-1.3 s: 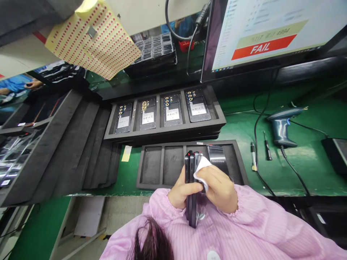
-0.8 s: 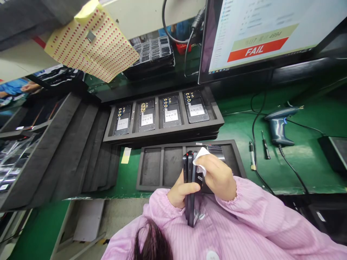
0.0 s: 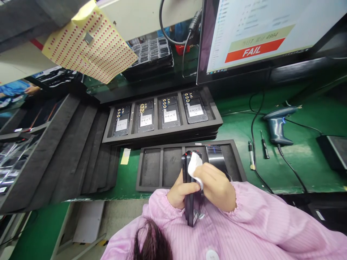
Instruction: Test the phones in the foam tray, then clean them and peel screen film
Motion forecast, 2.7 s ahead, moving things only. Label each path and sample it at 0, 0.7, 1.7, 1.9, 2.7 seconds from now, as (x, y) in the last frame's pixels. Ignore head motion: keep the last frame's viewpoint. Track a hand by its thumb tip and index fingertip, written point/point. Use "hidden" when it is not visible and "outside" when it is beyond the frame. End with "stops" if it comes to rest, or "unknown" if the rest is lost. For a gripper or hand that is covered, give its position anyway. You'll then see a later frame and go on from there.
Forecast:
white cleaning cloth: (195, 167) (194, 169) (200, 156) (191, 158) (238, 130)
black phone with screen film: (192, 189) (193, 189) (192, 186) (190, 186) (182, 175)
black phone with screen film: (189, 188) (188, 188) (187, 186) (186, 186) (167, 165)
black phone with screen film: (185, 186) (185, 187) (184, 184) (183, 184) (164, 166)
left hand: (200, 187)/(198, 168) (201, 190)/(197, 172) (199, 191)/(204, 174) (196, 187)/(200, 171) (171, 173)/(190, 165)
right hand: (201, 170)/(193, 176) (200, 173)/(192, 178) (206, 153)/(196, 157) (198, 168)/(186, 170) (208, 160)/(220, 149)

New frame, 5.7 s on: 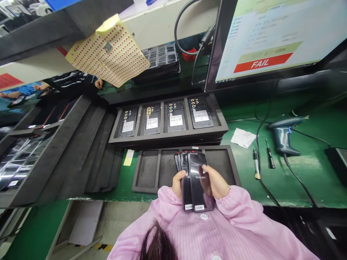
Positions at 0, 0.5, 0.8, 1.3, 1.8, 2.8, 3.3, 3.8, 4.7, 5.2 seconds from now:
black phone with screen film: (201, 181) (218, 170) (216, 167) stops
black phone with screen film: (187, 184) (188, 179) (195, 182) (194, 181) (193, 180) (191, 169) hidden hidden (190, 168) (190, 168)
black phone with screen film: (181, 167) (175, 163) (184, 162) (181, 161) (179, 166) (176, 178) (189, 182) (190, 182) (175, 173) (170, 170)
black phone with screen film: (177, 167) (172, 163) (181, 162) (178, 161) (172, 162) (161, 165) hidden hidden (147, 187) (147, 190)
left hand: (184, 171)/(196, 173) (178, 167)/(196, 170) (185, 168)/(203, 168) (183, 168)/(203, 168) unknown
right hand: (204, 162)/(199, 162) (217, 159)/(217, 158) (196, 155)/(190, 152) (213, 154)/(214, 157) (215, 151)/(214, 153) (191, 158)/(193, 152) (196, 155)/(194, 159) (208, 148)/(205, 153) unknown

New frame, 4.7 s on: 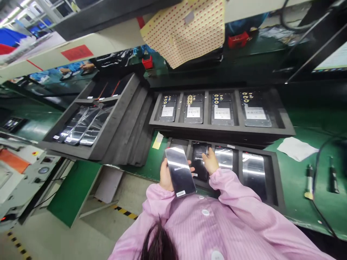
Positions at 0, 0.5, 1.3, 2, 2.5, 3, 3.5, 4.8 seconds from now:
black phone with screen film: (207, 166) (198, 162) (198, 162) (198, 162) (198, 162) (198, 162) (198, 162) hidden
black phone with screen film: (180, 171) (181, 174) (174, 171) (176, 156) (176, 158) (176, 158) (176, 158) hidden
black foam tray: (216, 170) (216, 170) (216, 170) (216, 170) (210, 164) (209, 166) (205, 165) hidden
black foam tray: (209, 110) (209, 110) (209, 110) (209, 110) (209, 110) (209, 110) (209, 110) (217, 171)
phone with white back label: (168, 108) (168, 108) (168, 108) (168, 108) (168, 108) (168, 108) (168, 108) (176, 162)
phone with white label and gold camera: (194, 108) (194, 108) (194, 108) (194, 108) (194, 108) (194, 108) (194, 108) (203, 168)
phone with white back label: (222, 109) (222, 109) (222, 109) (222, 109) (222, 109) (222, 109) (222, 109) (231, 175)
phone with white back label: (255, 109) (255, 109) (255, 109) (255, 109) (255, 109) (255, 109) (255, 109) (266, 180)
left hand: (167, 157)/(186, 159) (175, 158)/(188, 160) (169, 155)/(184, 163) (172, 144)/(174, 145) (167, 156)/(165, 153) (165, 158)/(163, 156) (161, 154)/(160, 152) (161, 175)/(164, 171)

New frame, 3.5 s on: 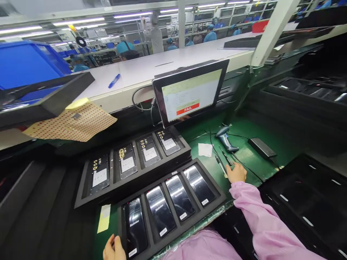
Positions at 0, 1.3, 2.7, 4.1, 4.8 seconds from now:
black foam tray: (138, 157) (177, 208) stops
phone with white back label: (100, 173) (134, 234) (135, 234) (134, 228) (134, 228)
phone with white label and gold camera: (126, 160) (164, 216) stops
phone with white back label: (149, 150) (187, 201) stops
phone with white back label: (168, 142) (205, 188) (201, 192) (203, 189) (203, 189)
left hand: (114, 236)/(113, 234) outside (135, 257)/outside (165, 204)/(161, 191) (160, 256)/(164, 241)
right hand: (227, 164)/(229, 161) (222, 192)/(223, 188) unknown

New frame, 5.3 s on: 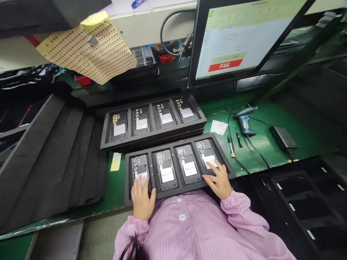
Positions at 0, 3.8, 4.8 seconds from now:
phone with white back label: (140, 170) hidden (201, 166)
phone with white label and gold camera: (166, 170) hidden (203, 163)
phone with white back label: (188, 163) (180, 169) (201, 160)
phone with white back label: (208, 157) (181, 167) (203, 157)
right hand: (206, 177)/(203, 178) (181, 164)/(183, 170) (210, 160)/(207, 148)

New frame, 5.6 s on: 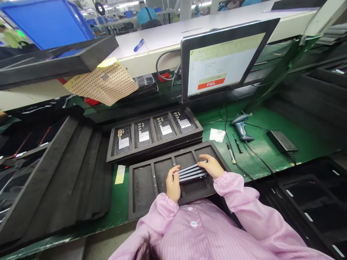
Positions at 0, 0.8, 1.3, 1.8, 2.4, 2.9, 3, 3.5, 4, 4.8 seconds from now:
phone with white back label: (192, 178) (192, 177) (192, 177) (192, 177) (192, 177) (190, 177) (190, 177) (189, 178) (189, 178) (192, 170)
phone with white label and gold camera: (192, 174) (192, 173) (192, 173) (192, 173) (192, 173) (190, 173) (190, 174) (190, 175) (189, 175) (192, 167)
phone with white back label: (191, 168) (192, 167) (192, 166) (192, 167) (192, 166) (191, 167) (191, 167) (190, 168) (188, 169) (192, 160)
left hand: (176, 172)/(179, 171) (176, 172)/(180, 171) (176, 172)/(180, 171) (176, 172)/(180, 170) (176, 172)/(180, 170) (177, 172)/(180, 170) (177, 172)/(180, 170) (177, 172)/(180, 171) (177, 173)/(181, 171) (182, 160)/(185, 159)
right hand: (199, 163)/(197, 157) (200, 167)/(200, 153) (203, 170)/(202, 152) (202, 169)/(203, 151) (204, 173)/(204, 152) (199, 174)/(204, 152) (199, 173)/(203, 151) (198, 169)/(202, 149) (194, 167)/(193, 149) (186, 174)/(191, 164)

